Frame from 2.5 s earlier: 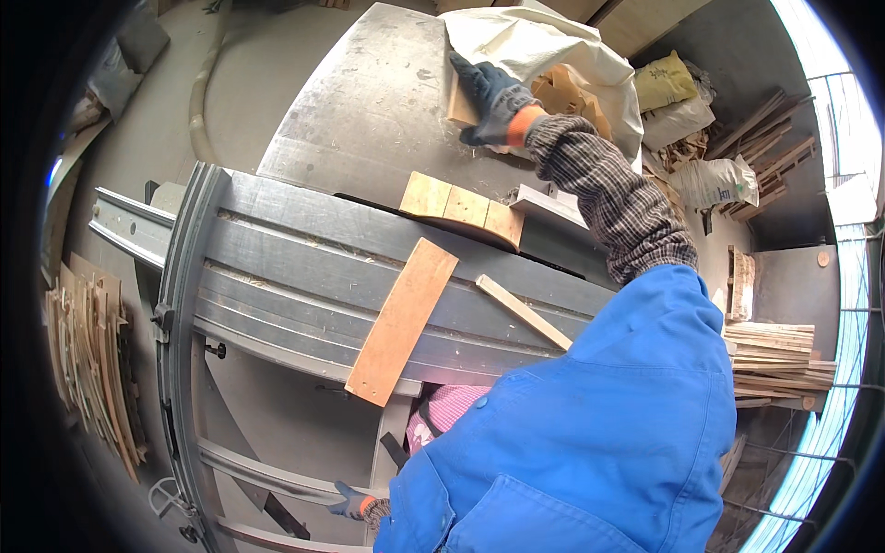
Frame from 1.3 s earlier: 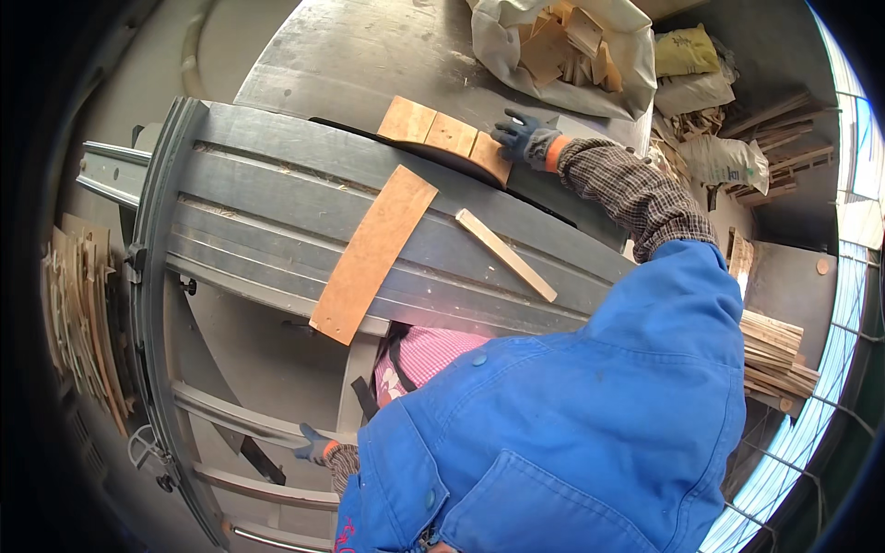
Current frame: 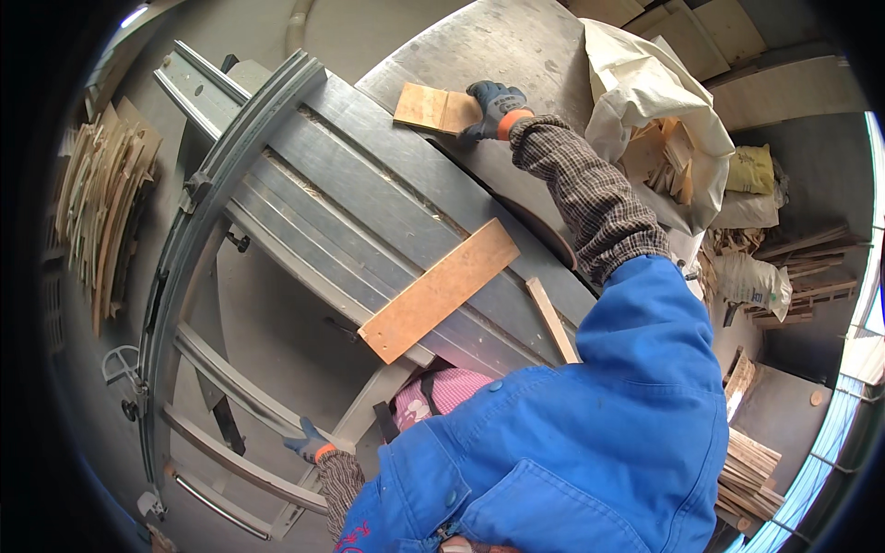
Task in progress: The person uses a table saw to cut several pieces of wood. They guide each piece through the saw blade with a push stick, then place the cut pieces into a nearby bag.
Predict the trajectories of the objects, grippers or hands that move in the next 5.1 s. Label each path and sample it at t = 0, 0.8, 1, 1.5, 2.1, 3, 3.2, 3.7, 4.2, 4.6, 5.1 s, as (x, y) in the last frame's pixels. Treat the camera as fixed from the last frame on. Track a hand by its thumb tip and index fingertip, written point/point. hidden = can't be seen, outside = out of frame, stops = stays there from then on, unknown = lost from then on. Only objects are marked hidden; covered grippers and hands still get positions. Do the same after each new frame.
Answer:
wooden push stick: (553, 322) (553, 322) (553, 322) (553, 322) (553, 322) (553, 322) (553, 322) (553, 322) (563, 327) (593, 350) (624, 377)
set of three small wood blocks: (440, 111) (452, 73) (592, 96) (643, 96) hidden hidden hidden hidden hidden hidden hidden
metal sliding saw carriage: (401, 249) (401, 249) (401, 249) (401, 249) (401, 249) (401, 249) (401, 249) (408, 225) (390, 210) (430, 236) (489, 297)
left hand: (302, 418)/(284, 438) (302, 404)/(287, 429) (298, 403)/(276, 430) (303, 380)/(281, 410) (303, 375)/(280, 406) (304, 390)/(282, 420) (299, 399)/(278, 424) (306, 407)/(280, 424) (296, 405)/(267, 422) (333, 423)/(299, 444) (395, 468)/(365, 488)
right hand: (468, 135)/(473, 93) (460, 101)/(459, 44) (581, 122)/(606, 73) (633, 109)/(658, 92) (666, 122)/(697, 117) (636, 94)/(655, 83) (661, 96)/(675, 94) (577, 306)/(582, 293) (552, 356)/(573, 334) (588, 371)/(601, 358) (622, 402)/(636, 386)

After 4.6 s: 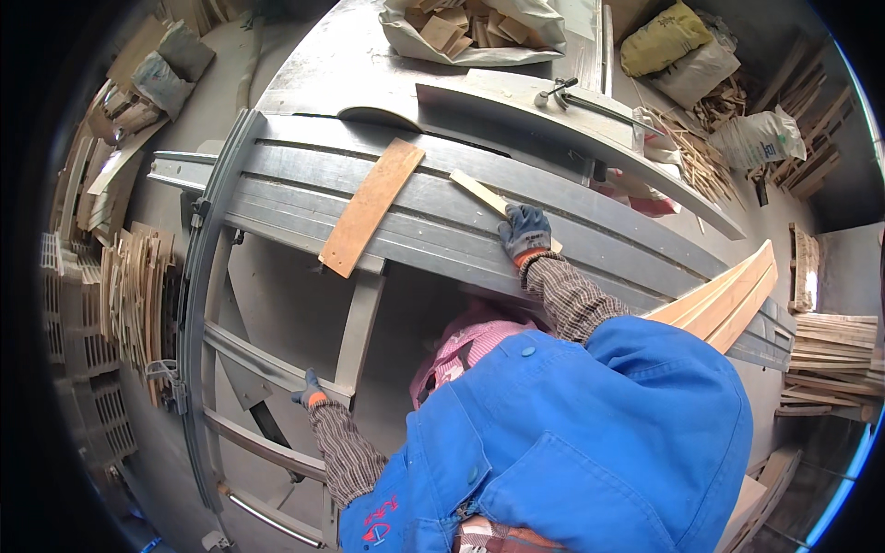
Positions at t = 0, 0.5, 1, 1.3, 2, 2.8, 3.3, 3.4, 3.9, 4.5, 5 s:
long wooden plank: (371, 206) (371, 206) (371, 206) (371, 206) (559, 283) (429, 194) (422, 192) (423, 192) (419, 187) (398, 182) (387, 191)
wooden push stick: (502, 207) (559, 234) (531, 161) (574, 192) (615, 246) (563, 188) (527, 168) (524, 167) (514, 165) (485, 157) (523, 188)
metal sliding saw carriage: (354, 191) (408, 211) (472, 231) (498, 251) (582, 262) (582, 262) (573, 252) (572, 249) (552, 240) (517, 230) (510, 228)
left hand: (315, 369)/(291, 397) (367, 402)/(344, 431) (433, 426)/(405, 456) (469, 442)/(444, 471) (613, 325)/(592, 296) (489, 220)/(463, 200) (481, 207)/(455, 191) (481, 206)/(450, 188) (463, 200)/(436, 185) (429, 192)/(402, 178) (421, 189)/(394, 176)
right hand: (503, 227)/(510, 208) (589, 263)/(597, 240) (571, 188)/(578, 175) (611, 218)/(618, 207) (657, 259)/(648, 263) (613, 210)/(601, 193) (572, 186)/(563, 172) (570, 185)/(561, 170) (555, 181)/(546, 164) (519, 173)/(513, 158) (556, 208)/(551, 193)

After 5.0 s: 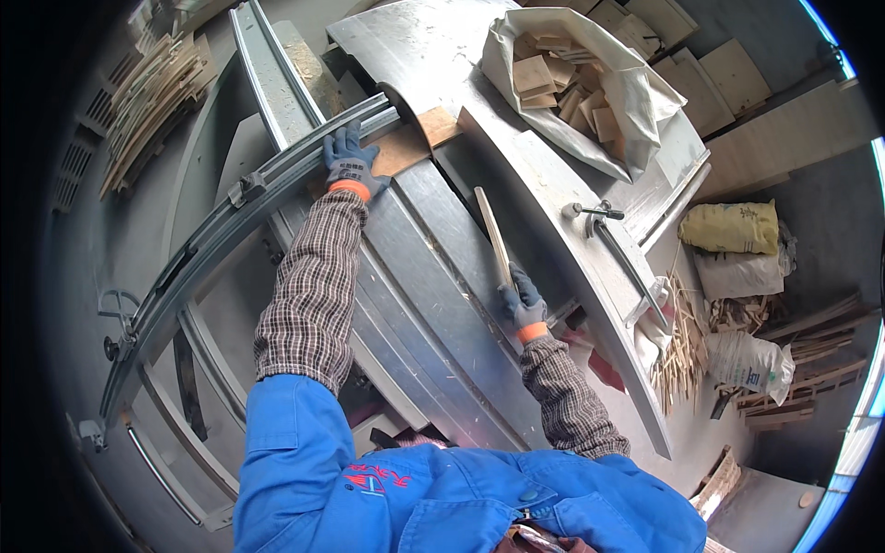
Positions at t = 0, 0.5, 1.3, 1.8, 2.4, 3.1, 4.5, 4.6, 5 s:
long wooden plank: (384, 156) (413, 216) (467, 220) (447, 189) (404, 153) (463, 228) (446, 154) (439, 146) (402, 146)
wooden push stick: (495, 243) (517, 281) (514, 236) (500, 217) (478, 187) (505, 278) (489, 200) (485, 194) (473, 176)
metal sliding saw carriage: (427, 278) (448, 314) (455, 320) (444, 301) (429, 279) (432, 289) (430, 289) (428, 286) (410, 279)
small cut wood block: (438, 126) (438, 126) (438, 126) (438, 126) (423, 105) (419, 94) (420, 90) (416, 83) (414, 58)
small cut wood block: hidden hidden hidden hidden (441, 132) (438, 118) (439, 116) (434, 108) (434, 79)
small cut wood block: hidden hidden hidden hidden hidden hidden hidden (456, 137) (431, 114)
left hand: (384, 178)/(372, 149) (390, 224)/(378, 193) (421, 220)/(414, 201) (414, 205)/(406, 185) (395, 177)/(389, 160) (427, 244)/(423, 213) (423, 181)/(409, 162) (419, 175)/(407, 157) (389, 169)/(389, 160)
right hand: (499, 288)/(508, 270) (522, 325)/(531, 304) (522, 275)/(527, 253) (509, 260)/(516, 237) (485, 227)/(494, 205) (517, 328)/(525, 304) (492, 243)/(502, 221) (489, 236)/(500, 215) (478, 224)/(490, 203)

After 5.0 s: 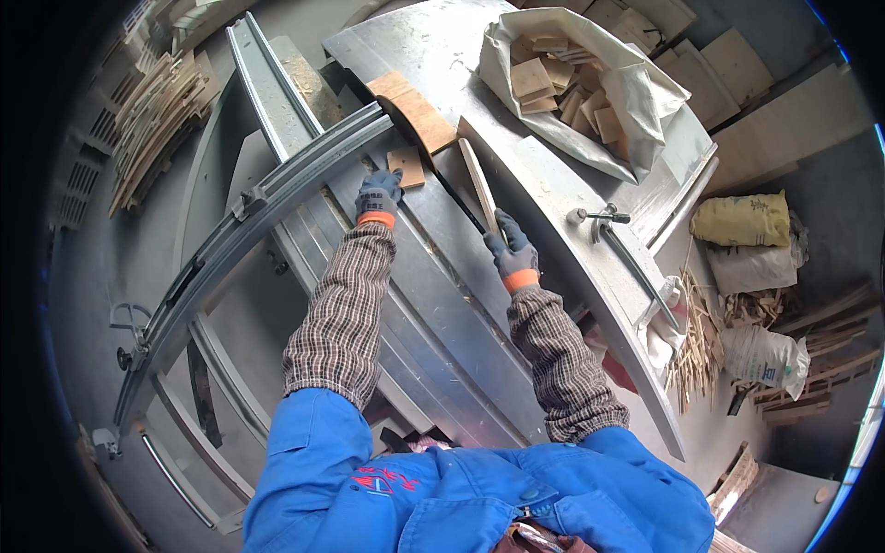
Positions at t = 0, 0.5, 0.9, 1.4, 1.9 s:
long wooden plank: (407, 167) (454, 254) (525, 269) (722, 341) hidden
wooden push stick: (481, 189) (504, 352) (527, 349) stops
metal sliding saw carriage: (425, 289) (443, 282) (443, 282) (443, 282) (434, 274)
small cut wood block: (434, 133) (480, 115) stops
left hand: (400, 184)/(399, 175) (461, 280)/(435, 261) (521, 298)/(509, 271) (473, 353)/(465, 326) (370, 411)/(351, 402)
right hand: (488, 237)/(499, 215) (515, 345)/(518, 344) (553, 306)/(546, 295) (721, 342)/(726, 339) (562, 389)/(573, 372)

